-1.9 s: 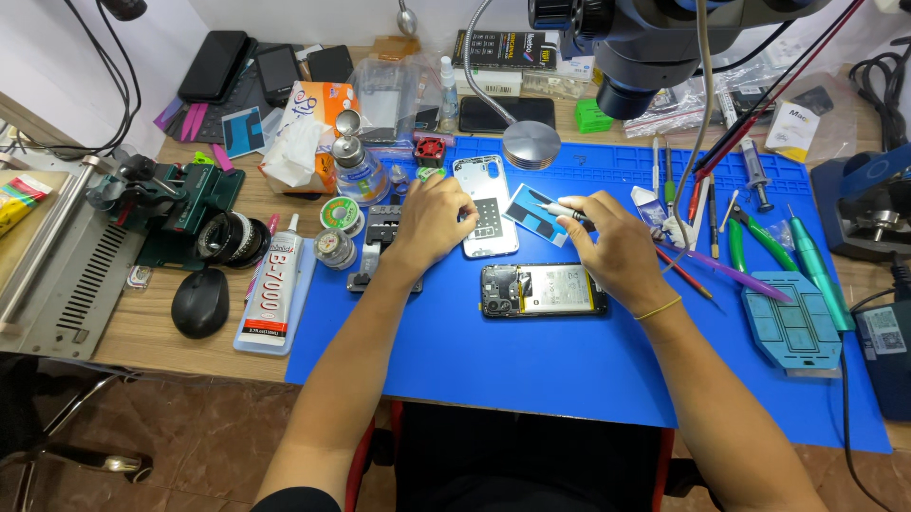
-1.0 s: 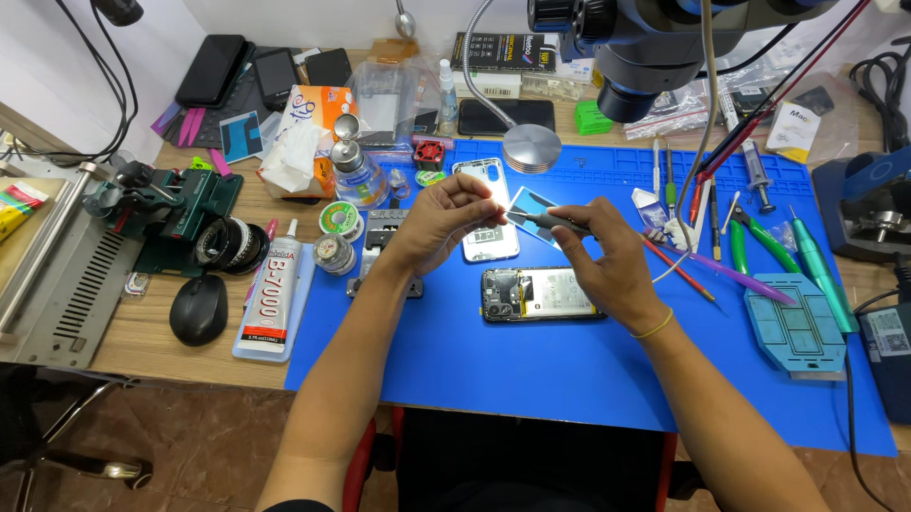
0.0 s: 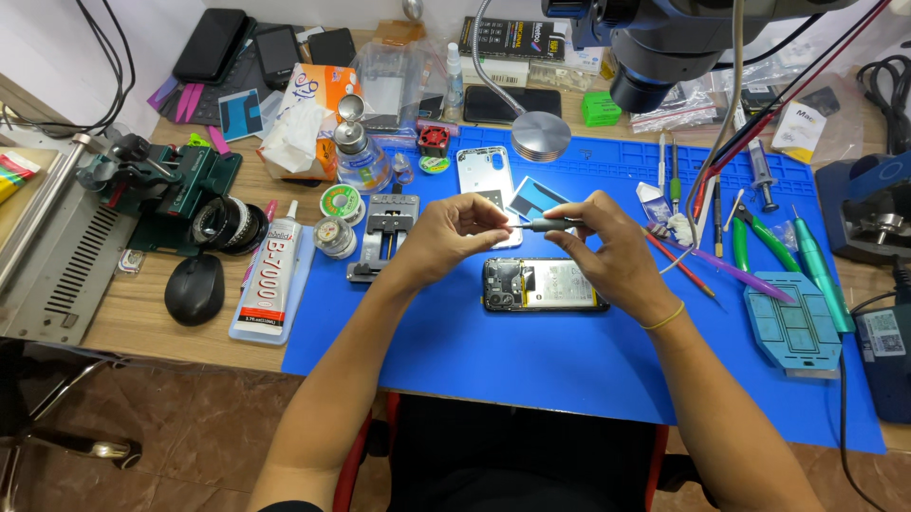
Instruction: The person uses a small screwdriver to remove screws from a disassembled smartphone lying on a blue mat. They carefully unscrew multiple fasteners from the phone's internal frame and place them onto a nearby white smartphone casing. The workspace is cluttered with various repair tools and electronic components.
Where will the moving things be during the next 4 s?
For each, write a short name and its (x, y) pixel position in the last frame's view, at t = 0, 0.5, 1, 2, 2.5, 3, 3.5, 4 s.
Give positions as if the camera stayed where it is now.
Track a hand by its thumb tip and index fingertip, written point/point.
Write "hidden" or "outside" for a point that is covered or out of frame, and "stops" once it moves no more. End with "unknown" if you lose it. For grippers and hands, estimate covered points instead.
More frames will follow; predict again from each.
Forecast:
small dark gray precision screwdriver: (551, 225) (523, 242) (501, 242) hidden hidden (485, 232) (491, 240) (493, 241)
left hand: (510, 239)/(506, 219) (478, 227)/(479, 213) (471, 222)/(470, 210) (464, 215)/(467, 210) stops
right hand: (547, 234)/(548, 213) (535, 245)/(521, 235) (505, 239)/(500, 235) (495, 243)/(500, 229) (488, 237)/(496, 236) (489, 241)/(487, 216) (495, 247)/(502, 230) (494, 249)/(503, 231)

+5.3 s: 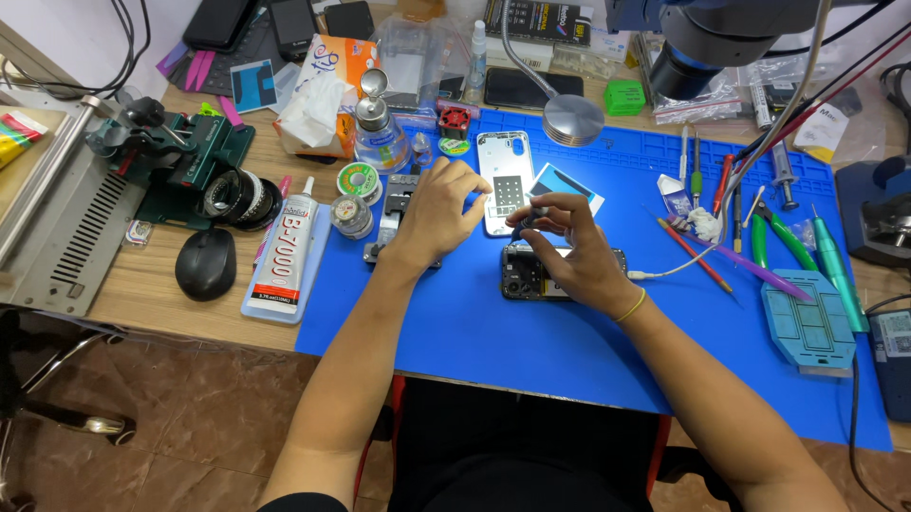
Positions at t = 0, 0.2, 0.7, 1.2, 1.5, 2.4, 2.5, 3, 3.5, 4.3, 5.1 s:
small dark gray precision screwdriver: (524, 223) (525, 223) (535, 209) (581, 206) (615, 195) (607, 201) (609, 197) (535, 238) (532, 246) stops
left hand: (483, 198)/(486, 195) (482, 196)/(481, 193) (486, 198)/(484, 200) (497, 198)/(495, 198) (533, 212)/(526, 196) (541, 205)/(541, 193) (555, 218)/(551, 202) (483, 177)/(492, 168) (488, 187)/(494, 183) (502, 201)/(497, 202) (513, 194)/(511, 186)
right hand: (522, 236)/(532, 201) (529, 226)/(531, 194) (534, 224)/(538, 174) (579, 218)/(600, 172) (611, 207)/(665, 163) (598, 213)/(654, 183) (605, 204)/(657, 167) (537, 251)/(548, 210) (543, 260)/(549, 233) (534, 252)/(547, 232) (531, 260)/(547, 237)

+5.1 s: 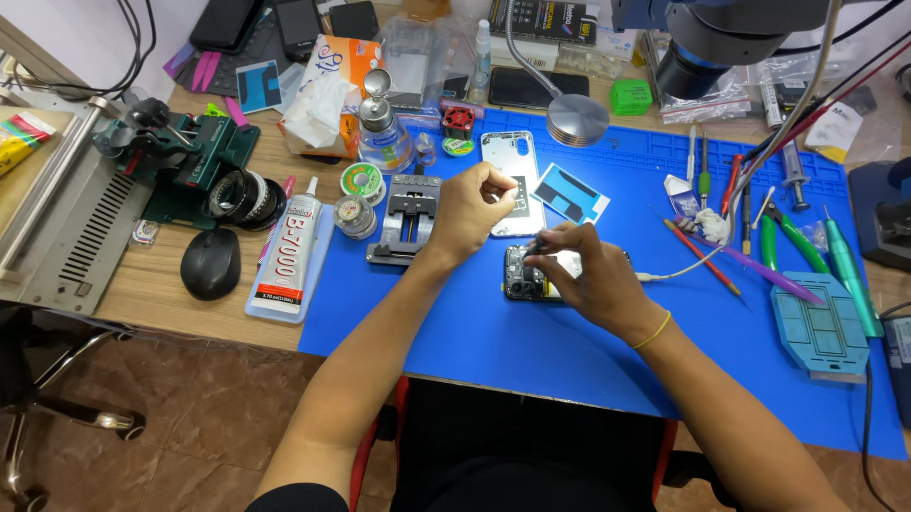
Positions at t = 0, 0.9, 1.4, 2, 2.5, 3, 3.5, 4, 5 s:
small dark gray precision screwdriver: (534, 249) (534, 243) (530, 247) (555, 228) (609, 208) (604, 208) (560, 260) (540, 265) (537, 266)
left hand: (516, 195)/(514, 187) (525, 202)/(524, 188) (527, 205)/(527, 193) (533, 216)/(530, 197) (542, 226)/(542, 203) (548, 232)/(543, 207) (521, 227)/(522, 218) (519, 238)/(519, 234) (527, 248)/(521, 238)
right hand: (533, 262)/(550, 239) (532, 257)/(548, 234) (527, 262)/(547, 244) (544, 250)/(572, 203) (593, 223)/(662, 191) (583, 224)/(646, 194) (563, 277)/(577, 236) (544, 282)/(552, 241) (531, 282)/(547, 258)

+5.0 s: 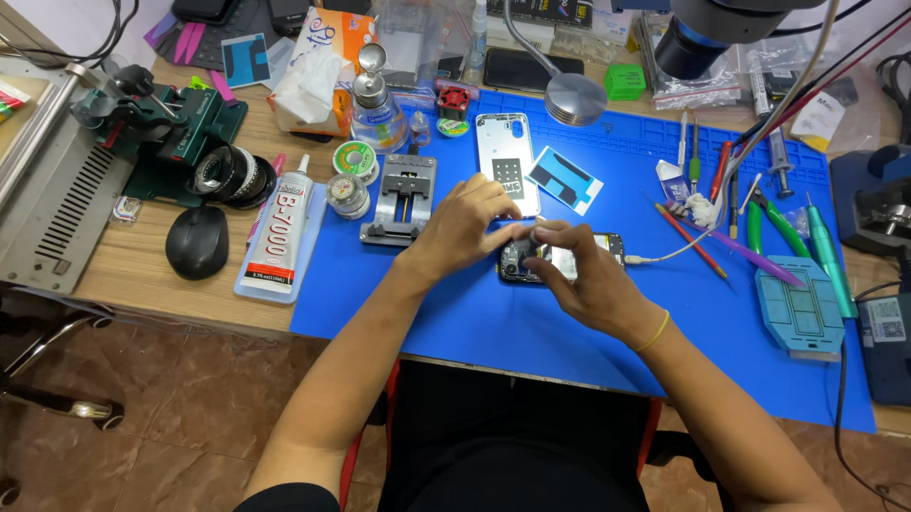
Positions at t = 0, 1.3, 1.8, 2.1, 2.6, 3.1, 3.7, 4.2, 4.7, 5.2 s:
small dark gray precision screwdriver: (532, 246) (531, 247) (535, 250) (536, 246) (532, 252) (626, 177) (641, 178) (646, 170) (613, 152) (616, 159)
left hand: (521, 230)/(516, 220) (526, 256)/(518, 226) (526, 261)/(519, 227) (525, 260)/(518, 226) (524, 261)/(519, 222) (483, 178)/(477, 179) (500, 173)/(494, 172) (530, 168)/(523, 159) (538, 170)/(531, 161) (544, 169)/(533, 158)
right hand: (526, 262)/(543, 238) (519, 269)/(537, 243) (530, 269)/(552, 245) (532, 264)/(549, 240) (533, 272)/(540, 243) (617, 188)/(626, 163) (628, 190)/(643, 155) (629, 188)/(708, 144) (601, 171)/(670, 129) (606, 172)/(684, 144)

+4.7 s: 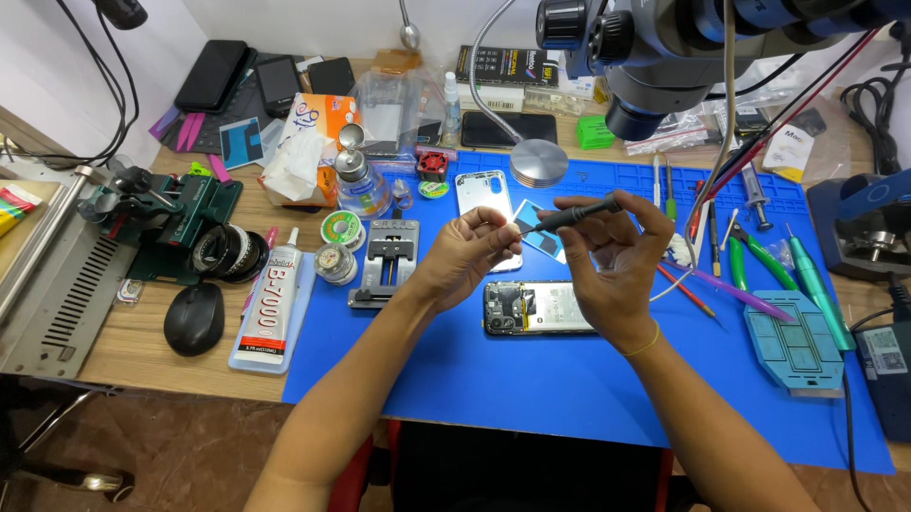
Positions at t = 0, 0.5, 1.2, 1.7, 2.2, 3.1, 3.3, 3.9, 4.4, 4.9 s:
small dark gray precision screwdriver: (572, 215) (577, 220) (572, 225) (578, 222) (516, 281) (489, 281) (491, 284) (491, 278) stops
left hand: (511, 229)/(505, 220) (515, 229)/(505, 218) (515, 231)/(507, 220) (519, 237)/(507, 223) (485, 210)/(485, 202) (463, 210)/(471, 202) (462, 215)/(466, 211) (484, 249)/(479, 245) (489, 266)/(485, 266) (490, 247)/(481, 247)
right hand: (564, 232)/(621, 192) (570, 231)/(638, 203) (567, 239)/(628, 212) (572, 233)/(636, 205) (520, 293)/(529, 253) (502, 288)/(499, 263) (498, 291)/(500, 266) (488, 288)/(497, 267) (503, 289)/(511, 271) (493, 291)/(509, 272)

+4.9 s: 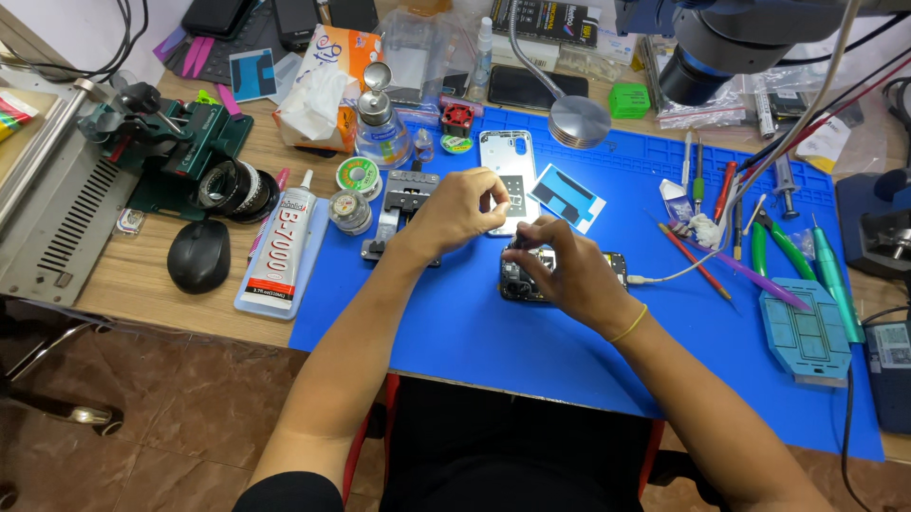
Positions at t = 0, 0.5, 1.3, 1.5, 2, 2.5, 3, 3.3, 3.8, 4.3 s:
small dark gray precision screwdriver: (518, 243) (515, 241) (519, 244) (521, 245) (516, 248) (522, 242) (606, 202) (603, 204) (607, 199) (526, 268)
left hand: (509, 211)/(500, 211) (500, 210)/(506, 204) (504, 208)/(512, 202) (506, 208)/(514, 204) (508, 212)/(516, 207) (522, 206)/(519, 194) (537, 216)/(536, 202) (537, 216)/(535, 201) (554, 223)/(547, 203) (534, 265)/(532, 197)
right hand: (512, 255)/(532, 237) (507, 256)/(525, 234) (509, 253)/(531, 236) (516, 257)/(535, 237) (508, 263)/(525, 241) (510, 258)/(526, 221) (595, 215)/(664, 190) (591, 215)/(660, 190) (588, 211)/(655, 181) (532, 286)/(543, 248)

